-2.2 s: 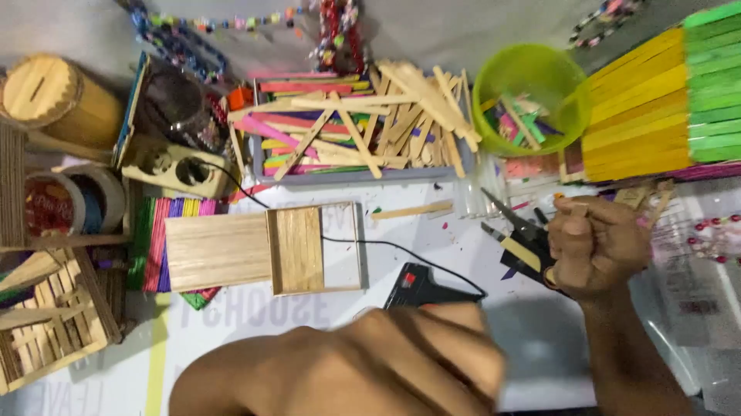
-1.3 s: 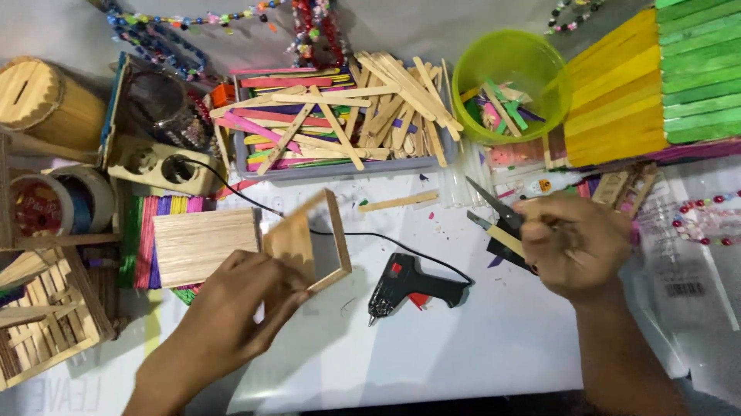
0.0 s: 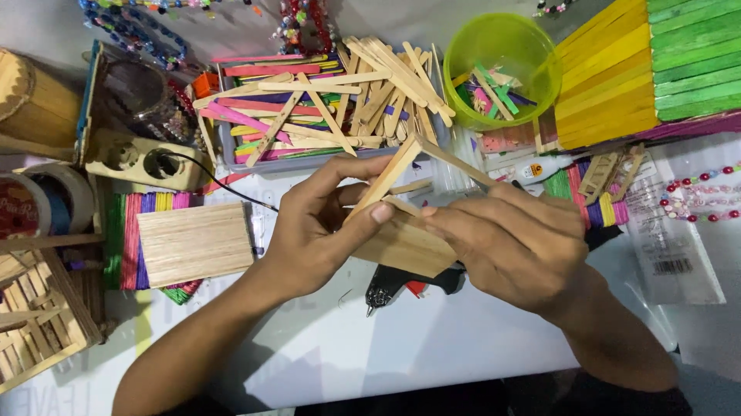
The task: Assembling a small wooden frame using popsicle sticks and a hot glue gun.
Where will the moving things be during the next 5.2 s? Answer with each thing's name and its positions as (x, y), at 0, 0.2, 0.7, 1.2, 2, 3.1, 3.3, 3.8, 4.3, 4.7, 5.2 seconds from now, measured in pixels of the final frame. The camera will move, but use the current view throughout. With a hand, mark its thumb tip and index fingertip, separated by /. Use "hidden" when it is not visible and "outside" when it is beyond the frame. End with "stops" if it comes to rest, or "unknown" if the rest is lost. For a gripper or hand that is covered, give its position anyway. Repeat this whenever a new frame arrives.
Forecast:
wooden popsicle-stick frame with partial panel: (415, 210) (420, 202) (421, 192) (445, 162) (415, 153) (418, 155) (417, 152) (408, 157) (411, 162) stops
plain trimmed popsicle stick: (412, 211) (410, 209) (420, 197) (428, 177) (410, 166) (407, 167) (405, 165) (396, 173) stops
left hand: (385, 208)/(393, 162) (395, 213)/(400, 161) (372, 190)/(378, 150) (378, 162)/(377, 123) (336, 157)/(335, 116) (339, 166)/(323, 118) (339, 164)/(321, 118) (331, 165)/(318, 127) (344, 157)/(334, 125) (351, 158)/(344, 128) (367, 168)/(347, 125)
right hand: (440, 215)/(429, 212) (442, 215)/(428, 207) (465, 210)/(446, 192) (487, 186)/(473, 179) (485, 194)/(494, 170) (475, 183)/(483, 169) (479, 174)/(483, 169) (452, 182)/(456, 184) (462, 182)/(452, 185) (451, 194)/(458, 180) (452, 190)/(454, 181)

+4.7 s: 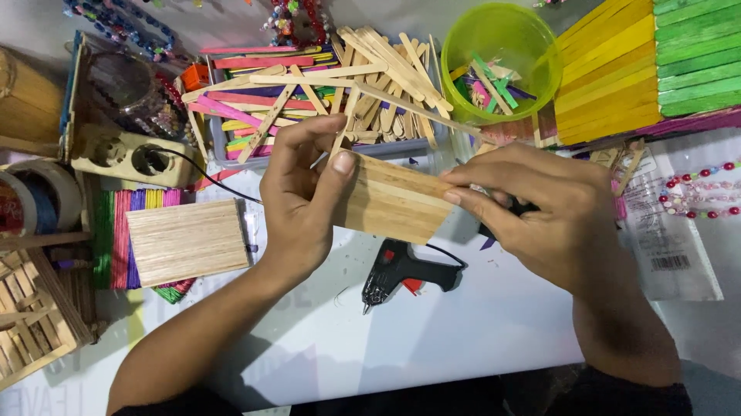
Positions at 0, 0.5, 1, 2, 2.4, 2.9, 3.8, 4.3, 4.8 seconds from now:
left hand: (344, 156)/(336, 124) (361, 165)/(340, 121) (358, 165)/(340, 128) (354, 166)/(339, 126) stops
right hand: (448, 192)/(454, 178) (448, 187)/(451, 178) (453, 184)/(450, 179) (463, 186)/(454, 180) stops

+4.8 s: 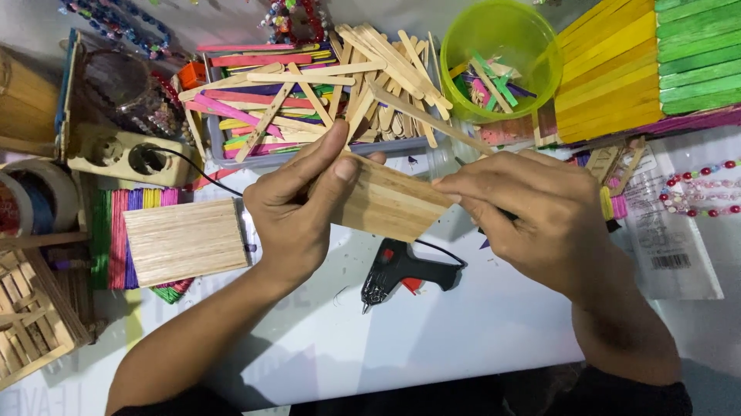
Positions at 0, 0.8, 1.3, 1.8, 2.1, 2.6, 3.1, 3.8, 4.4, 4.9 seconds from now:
wooden popsicle-stick frame with partial panel: (405, 166) (386, 154) (385, 151) (383, 144) (382, 140) (377, 138) (383, 134) (393, 133) (396, 142) (410, 151)
plain trimmed popsicle stick: (398, 177) (380, 164) (379, 163) (375, 158) (374, 160) (367, 152) (374, 153) (383, 139) (385, 144) (395, 149)
left hand: (350, 167)/(340, 130) (314, 152)/(291, 110) (324, 151)/(302, 128) (328, 149)/(301, 125) (341, 153)/(292, 120) (363, 157)/(302, 106) (371, 166)/(324, 103) (420, 216)/(371, 130) (414, 232)/(372, 137) (432, 234)/(394, 153)
right hand: (461, 185)/(443, 184) (445, 181)/(444, 169) (442, 177)/(442, 177) (438, 184)/(471, 167) (432, 192)/(480, 162) (422, 198)/(468, 161) (421, 203)/(474, 166) (435, 187)/(486, 152) (470, 182)/(504, 151) (436, 194)/(490, 144)

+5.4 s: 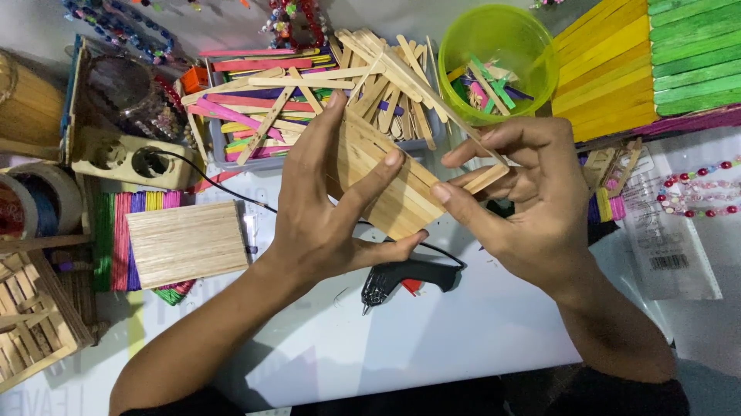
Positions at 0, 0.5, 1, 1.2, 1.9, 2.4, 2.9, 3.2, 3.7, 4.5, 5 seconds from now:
wooden popsicle-stick frame with partial panel: (411, 153) (410, 157) (415, 160) (415, 159) (414, 159) (416, 191) (426, 203) stops
plain trimmed popsicle stick: (396, 151) (393, 151) (396, 155) (396, 155) (410, 165) hidden hidden hidden hidden hidden hidden
left hand: (429, 228)/(395, 155) (435, 234)/(408, 163) (433, 235)/(411, 171) (434, 237)/(404, 170) (430, 252)/(384, 145) (376, 246)/(408, 155) (333, 212)/(452, 186) (340, 210)/(450, 195) (340, 203)/(446, 189) (349, 204)/(447, 190) (356, 203)/(445, 186)
right hand: (438, 190)/(491, 143) (434, 181)/(433, 164) (434, 189)/(432, 177) (434, 190)/(435, 180) (490, 170)/(482, 146) (479, 224)/(505, 190) (458, 211)/(461, 137) (441, 209)/(455, 140) (441, 199)/(441, 139) (440, 180)/(434, 165) (438, 179)/(433, 168)

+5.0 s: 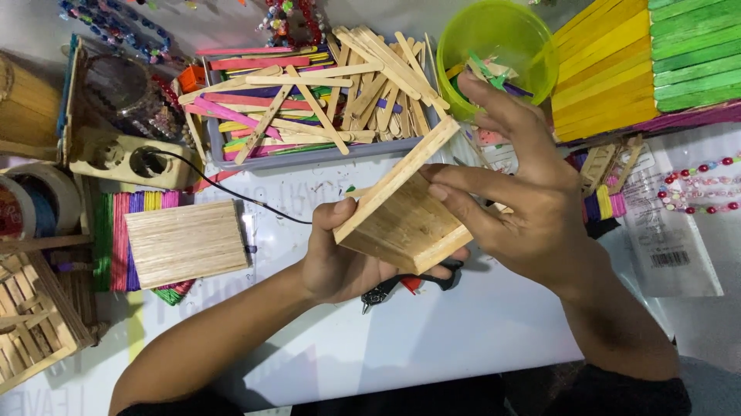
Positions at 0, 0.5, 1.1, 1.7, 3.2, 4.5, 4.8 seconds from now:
wooden popsicle-stick frame with partial panel: (419, 202) (402, 188) (389, 171) (392, 179) (402, 164) (369, 139) (356, 123)
black hot glue gun: (390, 285) (390, 285) (390, 285) (390, 285) (390, 285) (390, 285) (390, 263)
left hand: (353, 202)/(443, 184) (324, 193)/(434, 181) (290, 180)/(416, 164) (294, 191)/(417, 168) (318, 161)/(340, 139) (293, 133)/(302, 121) (276, 126)/(288, 111)
right hand: (435, 177)/(430, 166) (471, 161)/(472, 149) (510, 157)/(562, 90) (465, 190)/(514, 77) (468, 187)/(462, 131) (526, 212)/(514, 158) (407, 291)/(408, 253)

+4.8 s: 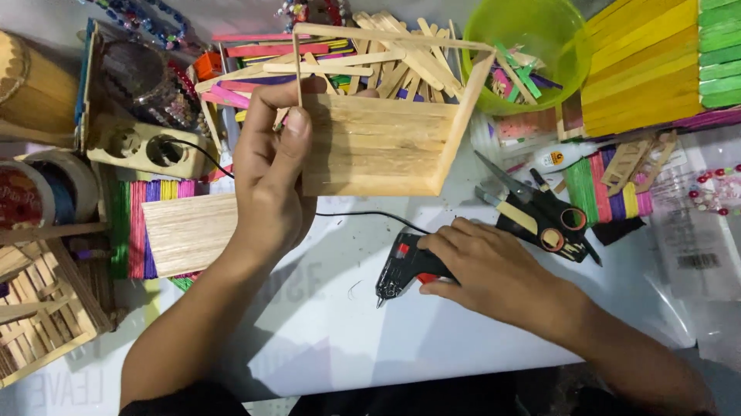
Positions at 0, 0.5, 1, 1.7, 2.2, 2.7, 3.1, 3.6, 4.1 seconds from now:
wooden popsicle-stick frame with partial panel: (384, 116) (360, 108) (370, 108) (412, 166) (408, 171) (409, 174) (414, 160) (413, 162) (418, 151)
black hot glue gun: (413, 261) (414, 273) (516, 219) (456, 159) (448, 158) (448, 159) (458, 139) (465, 146) (541, 133)
left hand: (303, 118)/(314, 102) (274, 96)/(297, 80) (291, 105)/(302, 96) (351, 148)/(362, 138) (356, 151)/(366, 135) (356, 150)/(368, 132) (357, 146)/(366, 130) (355, 144)/(368, 130) (349, 136)/(365, 127)
right hand: (424, 288)/(425, 249) (420, 291)/(418, 248) (495, 241)/(499, 199) (473, 188)/(473, 146) (468, 187)/(468, 142) (467, 187)/(468, 144) (480, 166)/(468, 161) (487, 173)/(490, 153) (559, 160)/(548, 162)

